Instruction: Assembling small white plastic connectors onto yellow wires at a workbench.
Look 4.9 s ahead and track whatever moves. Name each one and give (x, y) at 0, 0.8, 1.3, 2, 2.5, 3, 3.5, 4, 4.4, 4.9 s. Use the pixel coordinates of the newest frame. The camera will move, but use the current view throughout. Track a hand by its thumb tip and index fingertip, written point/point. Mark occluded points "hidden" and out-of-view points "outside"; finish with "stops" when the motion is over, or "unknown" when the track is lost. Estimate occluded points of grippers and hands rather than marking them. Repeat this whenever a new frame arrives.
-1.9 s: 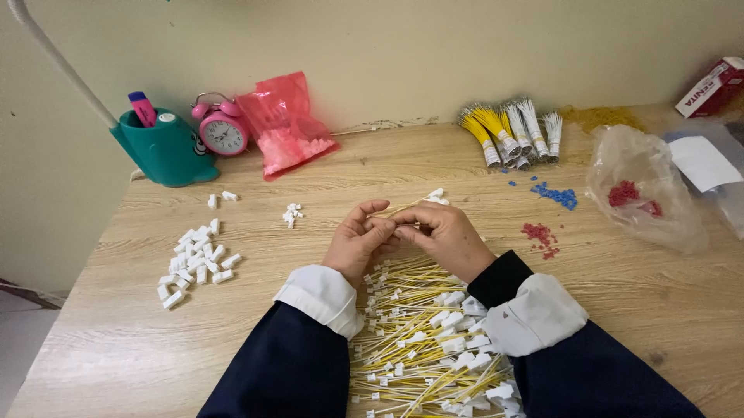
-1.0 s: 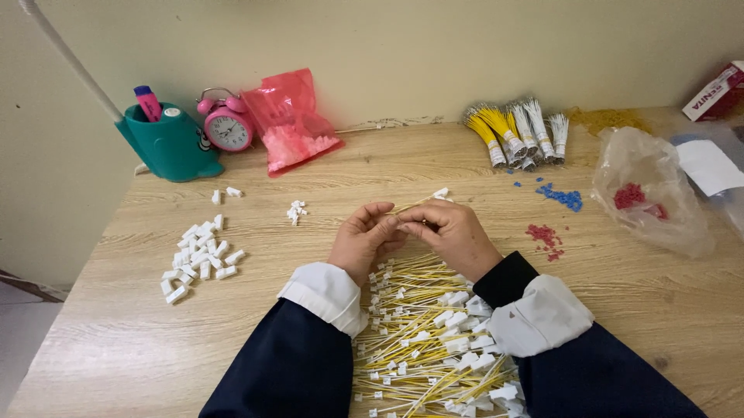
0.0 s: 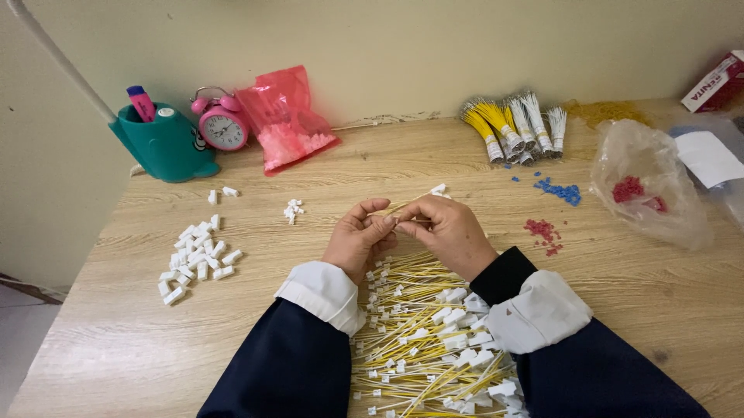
yellow wire with white connector: hidden hidden hidden hidden hidden hidden hidden hidden (420, 214) (445, 201)
left hand: (392, 219)/(386, 206) (390, 219)/(386, 206) (392, 219)/(386, 206) (394, 220)/(386, 205) (396, 221)/(387, 204) (374, 209)/(367, 199) (383, 213)/(379, 200) (382, 213)/(380, 201) (380, 203)/(395, 208) (378, 206)/(393, 207)
right hand: (400, 225)/(397, 218) (401, 220)/(398, 217) (399, 220)/(396, 219) (402, 225)/(396, 217) (404, 225)/(397, 221) (433, 247)/(431, 242) (424, 251)/(431, 251) (428, 257)/(432, 247) (448, 217)/(446, 205) (478, 207)/(480, 192)

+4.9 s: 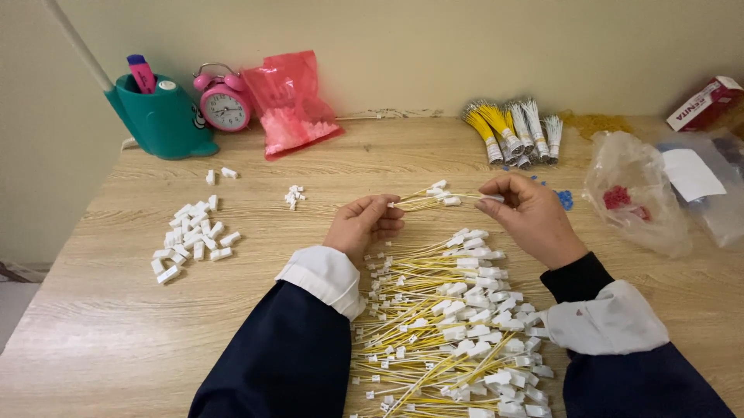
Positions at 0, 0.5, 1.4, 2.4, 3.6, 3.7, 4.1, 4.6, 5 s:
bunch of yellow wires with white connectors: (414, 200) (416, 200) (415, 201) (414, 201) (407, 199) (403, 199) stops
yellow wire with white connector: (451, 196) (454, 194) (424, 209) (422, 215) hidden hidden hidden hidden hidden
left hand: (385, 196)/(398, 199) (392, 208)/(397, 199) (391, 211)/(392, 201) (393, 211)/(394, 204) (395, 215)/(398, 204) (394, 216)/(396, 203) (396, 215)/(394, 199) (402, 217)/(404, 212) (406, 219)/(406, 220)
right hand: (483, 203)/(485, 189) (482, 200)/(484, 187) (530, 235)/(530, 232) (534, 238)/(538, 239) (421, 208)/(414, 198) (412, 208)/(406, 200) (410, 211)/(404, 203) (410, 213)/(402, 185) (405, 218)/(394, 195)

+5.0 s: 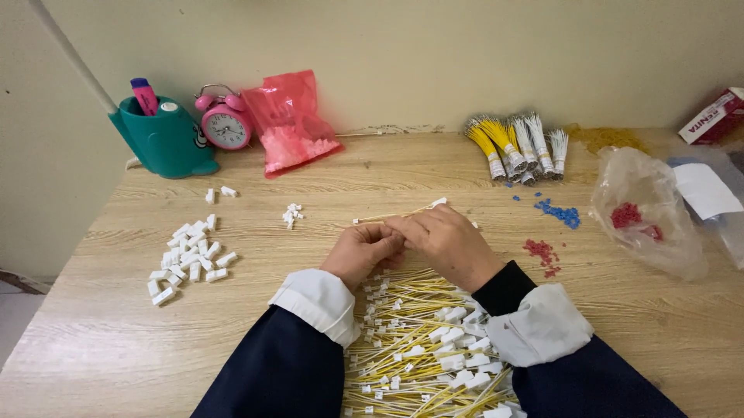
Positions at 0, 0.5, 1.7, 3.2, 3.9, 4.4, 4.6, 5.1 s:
left hand: (404, 240)/(404, 240) (400, 237)/(401, 239) (397, 234)/(400, 233) (395, 233)/(395, 232) (395, 233)/(394, 232) (398, 242)/(396, 236) (397, 243)/(396, 238) (395, 238)/(393, 228)
right hand: (401, 240)/(390, 216) (404, 237)/(397, 226) (409, 228)/(407, 231) (399, 234)/(397, 231) (398, 235)/(394, 232) (398, 236)/(394, 236) (399, 237)/(394, 235) (405, 233)/(400, 228)

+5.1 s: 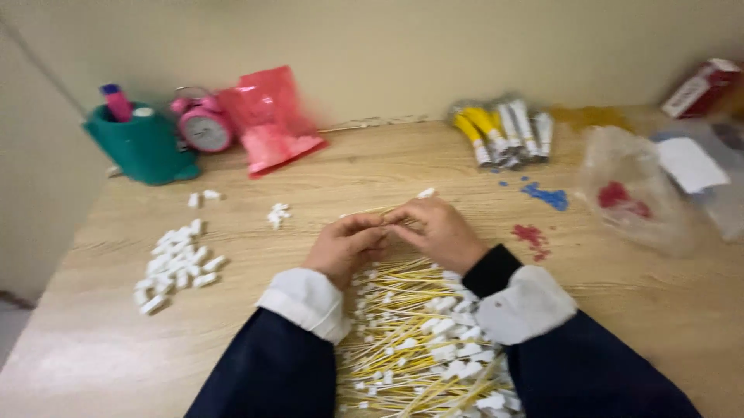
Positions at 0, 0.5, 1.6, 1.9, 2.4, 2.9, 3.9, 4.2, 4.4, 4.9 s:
yellow wire with white connector: hidden hidden hidden hidden hidden (398, 221) (414, 254) stops
left hand: (383, 233)/(381, 222) (381, 224)/(383, 228) (380, 226)/(383, 230) (380, 226)/(381, 231) (384, 225)/(387, 227) (374, 217)/(375, 220) (355, 204)/(376, 212) (358, 207)/(375, 208) (372, 222)/(375, 209) (368, 215)/(375, 213)
right hand: (391, 227)/(386, 222) (393, 230)/(385, 225) (389, 229)/(381, 225) (387, 228)/(378, 224) (391, 229)/(387, 222) (402, 223)/(401, 216) (434, 235)/(430, 232) (438, 220)/(434, 223) (441, 215)/(438, 218) (441, 228)/(433, 224)

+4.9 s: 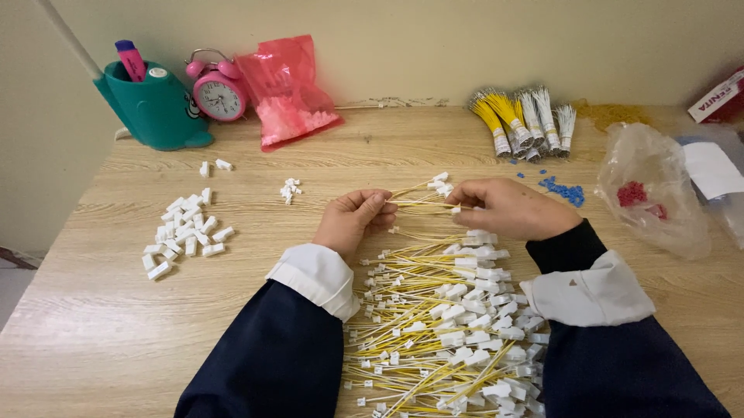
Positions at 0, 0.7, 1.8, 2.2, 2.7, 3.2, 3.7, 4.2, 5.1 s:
left hand: (381, 197)/(388, 195) (378, 193)/(384, 188) (383, 198)/(387, 197) (383, 201)/(387, 198) (385, 202)/(389, 198) (390, 204)/(395, 199) (397, 204)/(399, 200) stops
right hand: (458, 214)/(449, 209) (446, 203)/(448, 210) (558, 236)/(571, 236) (556, 255)/(551, 250) (552, 258)/(546, 251) (547, 244)/(548, 251) (488, 229)/(474, 221) (413, 213)/(405, 212) (402, 205)/(386, 183)

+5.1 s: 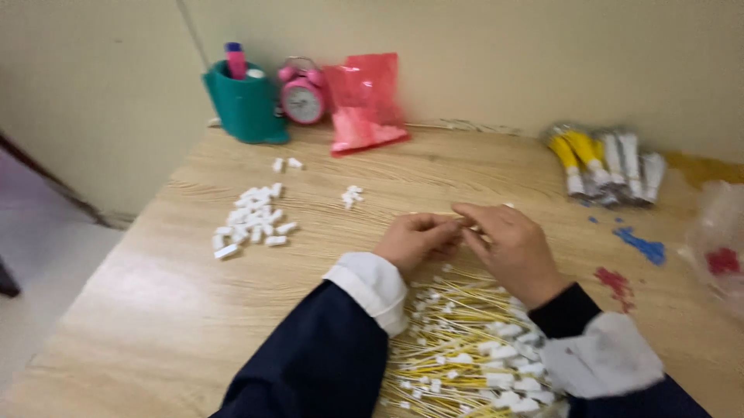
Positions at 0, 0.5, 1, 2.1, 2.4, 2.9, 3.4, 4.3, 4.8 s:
left hand: (459, 229)/(459, 227) (453, 228)/(453, 228) (451, 229)/(452, 230) (429, 204)/(434, 202) (431, 209)/(437, 209) (440, 217)/(444, 215) (447, 221)/(450, 221) stops
right hand: (465, 229)/(453, 205) (460, 230)/(454, 213) (460, 230)/(454, 226) (477, 222)/(471, 217) (474, 222)/(473, 218) (455, 218)/(464, 221) (455, 220)/(463, 218) (454, 222)/(453, 222) (459, 224)/(450, 221)

